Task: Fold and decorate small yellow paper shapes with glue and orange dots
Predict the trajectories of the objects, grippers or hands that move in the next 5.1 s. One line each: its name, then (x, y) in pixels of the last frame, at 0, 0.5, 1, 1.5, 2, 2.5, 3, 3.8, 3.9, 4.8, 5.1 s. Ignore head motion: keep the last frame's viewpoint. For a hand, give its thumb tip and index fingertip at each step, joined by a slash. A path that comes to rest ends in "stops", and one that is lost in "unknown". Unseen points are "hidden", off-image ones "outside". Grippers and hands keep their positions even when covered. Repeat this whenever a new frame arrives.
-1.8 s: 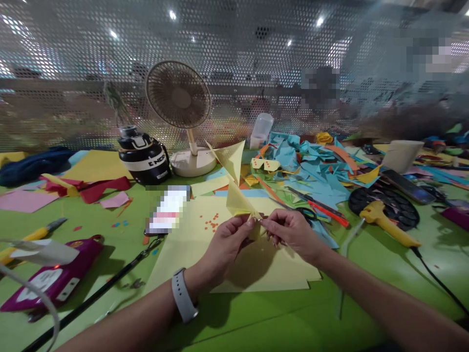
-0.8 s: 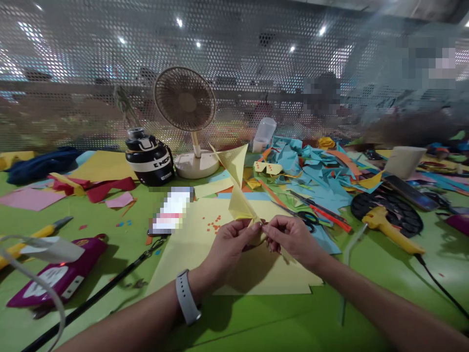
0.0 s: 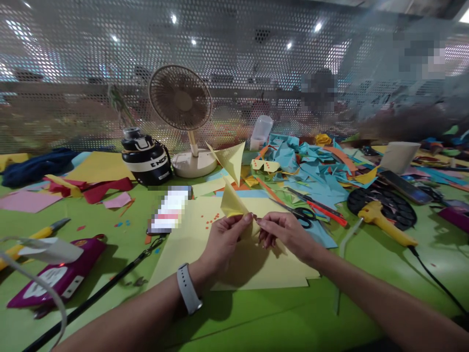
folded yellow paper glasses: (236, 204) (236, 204) (234, 204) (240, 208) (247, 212) (249, 213) (242, 209) (240, 208) (239, 207) (265, 234) (253, 216)
left hand: (255, 217)/(257, 220) (257, 218)/(257, 223) (257, 216)/(258, 218) (256, 219)/(260, 222) (263, 227)/(260, 238) (266, 230)/(260, 240) (260, 221)/(264, 224) (259, 219)/(261, 227) (258, 219)/(260, 227) (268, 256)/(269, 264) (242, 223)/(243, 224)
right hand: (256, 223)/(260, 234) (255, 228)/(258, 238) (253, 231)/(261, 238) (261, 228)/(261, 244) (261, 246)/(267, 260) (266, 250)/(272, 257) (257, 240)/(261, 251) (254, 246)/(260, 256) (253, 246)/(256, 255) (266, 217)/(277, 227) (274, 230)/(280, 234)

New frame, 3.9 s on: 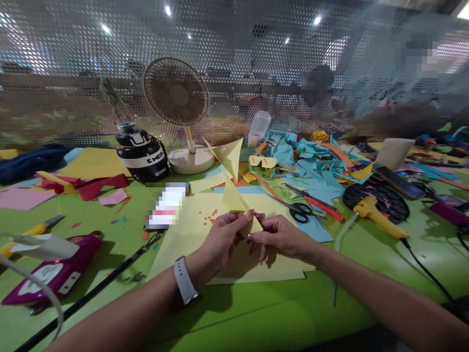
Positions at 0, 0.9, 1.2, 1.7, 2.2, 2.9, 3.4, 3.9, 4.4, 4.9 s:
folded yellow paper glasses: (237, 202) (263, 228) (251, 211) (232, 192) (250, 207) stops
left hand: (257, 213)/(258, 222) (266, 250)/(267, 258) (240, 218)/(241, 219) (245, 202)/(240, 211) (255, 215)/(246, 225) (251, 214)/(250, 214) (250, 218)/(255, 216) (256, 220)/(260, 221) (258, 221)/(260, 221) (258, 218)/(260, 224)
right hand: (251, 239)/(254, 249) (264, 212)/(275, 222) (272, 224)/(278, 228) (255, 237)/(262, 243) (262, 239)/(249, 236) (261, 222)/(264, 229) (262, 221)/(264, 230) (262, 223)/(266, 231) (261, 222)/(266, 231) (259, 226)/(265, 234)

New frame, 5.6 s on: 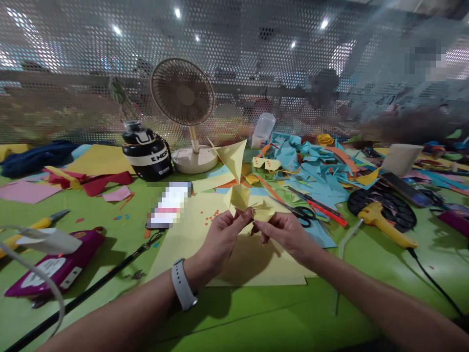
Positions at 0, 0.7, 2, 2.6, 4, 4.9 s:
folded yellow paper glasses: (251, 204) (248, 205) (267, 221) (273, 220) (264, 212) (253, 201)
left hand: (256, 214)/(254, 227) (256, 213)/(254, 219) (276, 248)/(268, 264) (258, 222)/(258, 226) (253, 222)/(251, 226) (235, 213)/(235, 185)
right hand: (253, 224)/(258, 238) (271, 209)/(263, 235) (267, 220)/(278, 231) (293, 188)/(281, 203) (284, 197)/(270, 202) (280, 209)/(266, 197)

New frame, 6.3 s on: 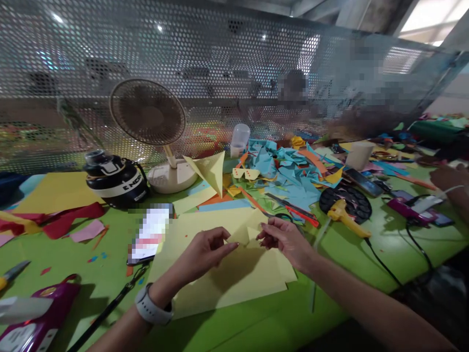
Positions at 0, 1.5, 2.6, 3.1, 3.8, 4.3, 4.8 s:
folded yellow paper glasses: (245, 235) (247, 239) (241, 238) (247, 238) (235, 241) stops
yellow hot glue gun: (343, 215) hidden (258, 217) (260, 209) (266, 229) (265, 234) (264, 242)
left hand: (239, 245)/(231, 250) (225, 254)/(235, 238) (226, 233)/(227, 243) (225, 244)/(231, 232) (218, 243)/(228, 229) (221, 240)/(227, 230) (223, 238)/(228, 230)

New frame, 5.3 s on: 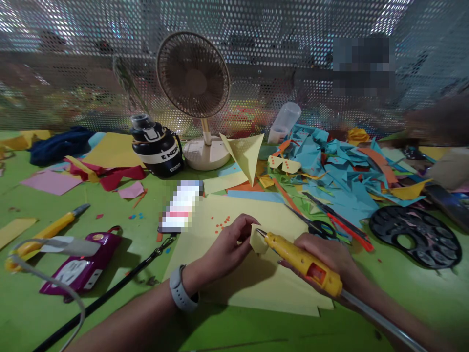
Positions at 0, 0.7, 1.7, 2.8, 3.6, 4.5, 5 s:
folded yellow paper glasses: (259, 242) (273, 241) (249, 211) (259, 247) (262, 265) stops
yellow hot glue gun: (304, 263) (397, 239) (401, 246) hidden (392, 243) stops
dark metal tweezers: (318, 203) (318, 203) (318, 203) (325, 210) (330, 215) (259, 245) (213, 214)
left hand: (258, 236)/(260, 232) (251, 238)/(257, 229) (236, 211)/(232, 199) (239, 249)/(242, 237) (235, 261)/(243, 256) (242, 260)/(248, 240) (220, 223)/(230, 222)
right hand: (289, 261)/(294, 258) (354, 233)/(364, 237) (411, 258)/(407, 246) (335, 222)/(336, 220) (348, 247)/(344, 237) (271, 253)/(263, 241) (236, 220)/(238, 234)

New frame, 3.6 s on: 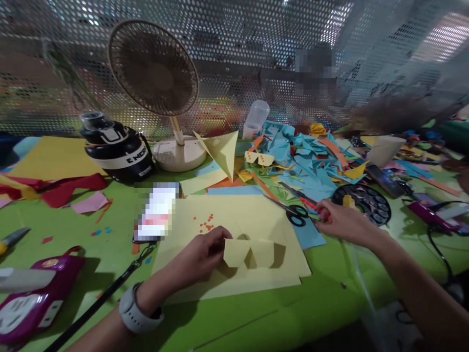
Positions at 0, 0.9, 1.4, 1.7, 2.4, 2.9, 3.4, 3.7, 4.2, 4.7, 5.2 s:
dark metal tweezers: (302, 198) (242, 233) (192, 213) (198, 213) (213, 197) (228, 200) (225, 204) stops
left hand: (223, 254)/(231, 247) (230, 249)/(234, 230) (204, 217)/(214, 216) (195, 210)/(206, 205) (206, 217)/(207, 207) (214, 236)/(209, 227) (220, 237)/(211, 228) (220, 237)/(210, 229) stops
right hand: (318, 222)/(314, 213) (256, 235)/(248, 226) (220, 212)/(223, 226) (217, 220)/(225, 224) (223, 189)/(221, 193) (221, 195)/(224, 202) (217, 199)/(220, 204) stops

